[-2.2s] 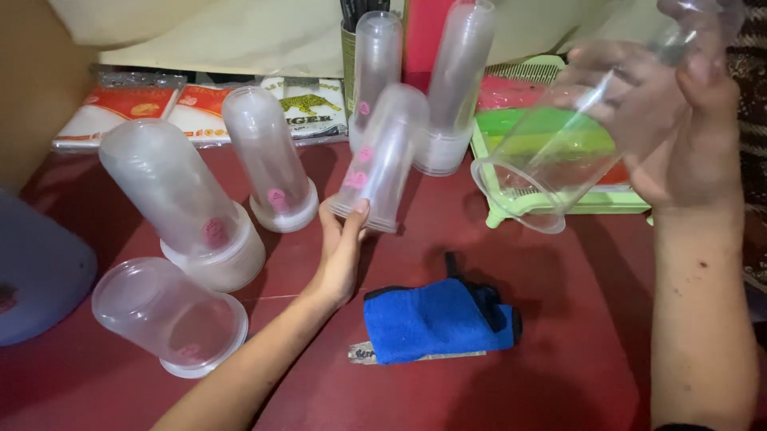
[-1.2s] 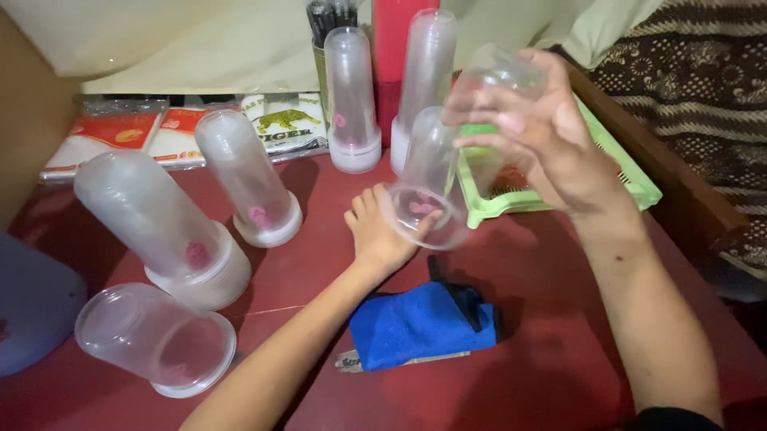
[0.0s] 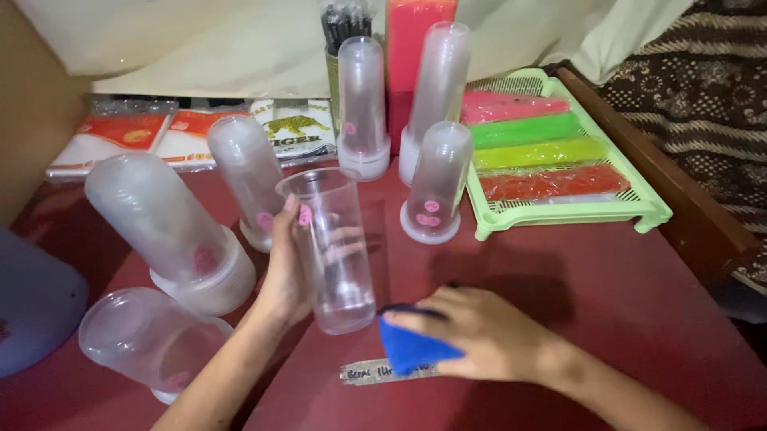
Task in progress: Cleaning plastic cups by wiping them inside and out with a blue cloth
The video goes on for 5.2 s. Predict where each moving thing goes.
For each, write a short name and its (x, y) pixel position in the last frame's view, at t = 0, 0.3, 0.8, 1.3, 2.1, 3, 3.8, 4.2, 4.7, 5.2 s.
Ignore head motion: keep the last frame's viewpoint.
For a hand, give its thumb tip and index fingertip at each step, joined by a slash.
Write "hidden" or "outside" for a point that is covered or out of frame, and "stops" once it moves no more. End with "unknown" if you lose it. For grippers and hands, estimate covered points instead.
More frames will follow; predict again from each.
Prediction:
single clear plastic cup: (332, 251) (367, 284) (399, 317) (399, 336) (388, 326) (399, 324) stops
blue cloth: (419, 341) (465, 302) (455, 313) (461, 319) (426, 389) (434, 373) (461, 308) (433, 382) (445, 338) (442, 356)
left hand: (291, 199)/(333, 212) (345, 224)/(375, 234) (371, 251)/(421, 279) (385, 267)/(443, 292) (368, 255)/(417, 286) (373, 262)/(408, 277) (377, 257)/(418, 274) (367, 253)/(409, 274) (368, 258)/(406, 272) (382, 260)/(431, 283)
right hand: (430, 368)/(388, 315) (471, 317)/(450, 274) (438, 353)/(435, 297) (435, 337)/(432, 315) (440, 421)/(407, 394) (427, 405)/(404, 366) (438, 333)/(438, 289) (424, 429)/(402, 379) (422, 375)/(417, 325) (419, 387)/(409, 348)

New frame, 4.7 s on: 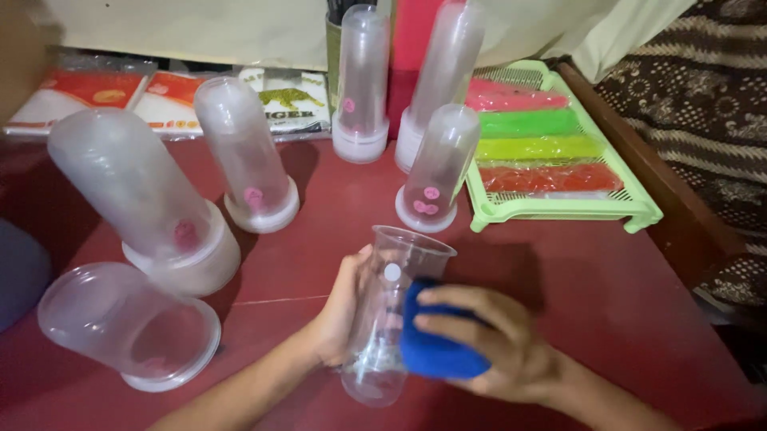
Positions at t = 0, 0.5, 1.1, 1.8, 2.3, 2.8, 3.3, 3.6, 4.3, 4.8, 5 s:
blue cloth: (445, 333) (438, 352) (439, 340) (451, 337) (444, 344) (436, 381) (422, 387) (448, 324) (422, 380) (460, 299) (467, 294)
left hand: (368, 247)/(406, 263) (386, 250)/(435, 276) (391, 262)/(400, 269) (398, 268)/(422, 273) (385, 248)/(431, 285) (382, 247)/(417, 281) (391, 252)/(426, 288) (376, 244)/(427, 260) (364, 236)/(408, 260) (369, 236)/(418, 261) (363, 234)/(409, 253)
right hand: (422, 372)/(422, 320) (421, 385)/(414, 344) (428, 363)/(412, 336) (443, 366)/(421, 331) (438, 370)/(416, 336) (455, 422)/(405, 401) outside/(395, 423) (438, 359)/(412, 325) (421, 426)/(387, 389) (451, 338)/(464, 293) (457, 334)/(473, 278)

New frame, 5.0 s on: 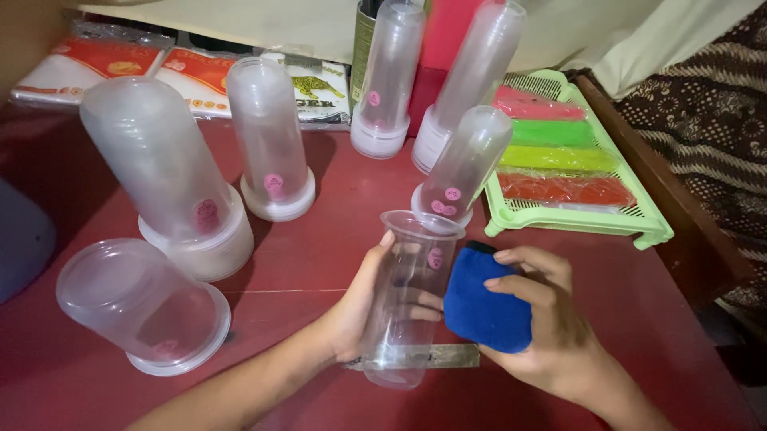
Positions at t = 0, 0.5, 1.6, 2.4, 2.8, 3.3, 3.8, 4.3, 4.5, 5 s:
single clear plastic cup: (407, 299) (411, 307) (414, 331) (411, 326) (413, 330) (412, 330) (417, 340) (416, 334) (412, 322) (410, 306)
blue cloth: (488, 299) (493, 299) (477, 327) (473, 325) (472, 329) (479, 322) (483, 325) (478, 321) (468, 327) (456, 348)
left hand: (388, 231)/(429, 254) (384, 239)/(439, 298) (428, 264)/(440, 276) (407, 245)/(443, 275) (412, 248)/(453, 274) (408, 245)/(453, 272) (421, 268)/(418, 279) (417, 255)/(457, 288) (394, 241)/(454, 268) (378, 243)/(424, 261)
right hand: (472, 339)/(498, 284) (483, 313)/(475, 287) (454, 376)/(452, 321) (449, 370)/(447, 322) (446, 369)/(448, 324) (448, 345)/(454, 315) (453, 347)/(458, 319) (444, 357)/(452, 315) (450, 358)/(440, 320) (451, 391)/(426, 344)

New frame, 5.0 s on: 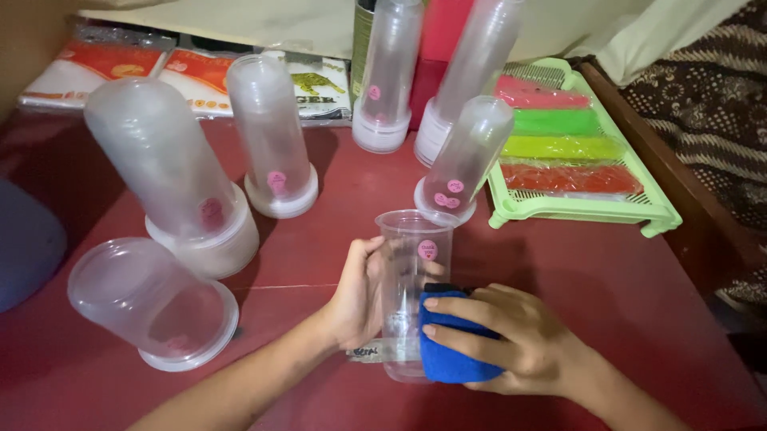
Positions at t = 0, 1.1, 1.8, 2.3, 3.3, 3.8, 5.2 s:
single clear plastic cup: (413, 296) (420, 298) (413, 291) (415, 294) (419, 289) (423, 300) (429, 317)
blue cloth: (460, 335) (457, 342) (452, 343) (453, 340) (450, 347) (503, 303) (497, 299)
left hand: (380, 235)/(427, 251) (410, 238)/(450, 250) (369, 225)/(428, 231) (388, 226)/(428, 241) (401, 233)/(422, 242) (424, 258)/(426, 242) (442, 277)/(437, 265)
right hand: (456, 378)/(430, 333) (452, 375)/(430, 339) (446, 375)/(425, 341) (447, 375)/(426, 338) (445, 370)/(420, 346) (489, 319)/(498, 289) (533, 271)/(507, 218)

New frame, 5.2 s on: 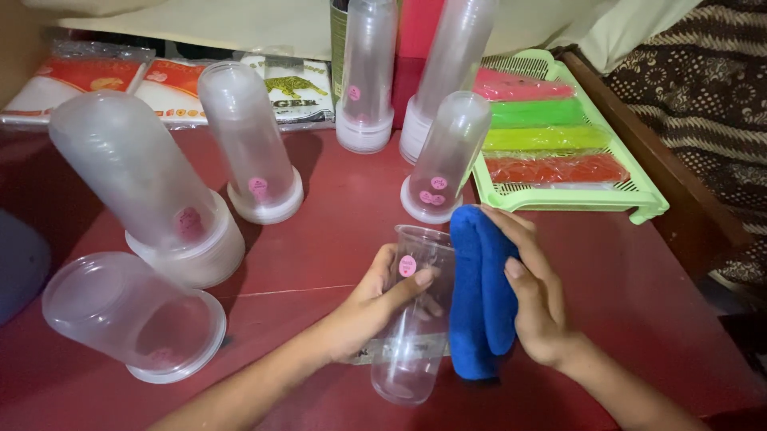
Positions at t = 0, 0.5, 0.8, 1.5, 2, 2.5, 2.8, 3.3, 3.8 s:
single clear plastic cup: (417, 314) (410, 310) (409, 311) (406, 308) (406, 311) (409, 311) (405, 320) (408, 321) (399, 313)
left hand: (428, 273)/(424, 262) (422, 269)/(419, 257) (421, 268)/(418, 261) (392, 252)/(423, 240) (406, 257)/(422, 253) (410, 270)/(412, 242) (410, 264)/(425, 254) (405, 256)/(413, 253) (403, 248)/(422, 258)
right hand: (515, 262)/(489, 211) (508, 263)/(483, 216) (506, 265)/(482, 218) (503, 265)/(486, 216) (499, 265)/(492, 217) (498, 269)/(489, 222) (495, 278)/(483, 227) (494, 275)/(480, 225) (488, 273)/(477, 223)

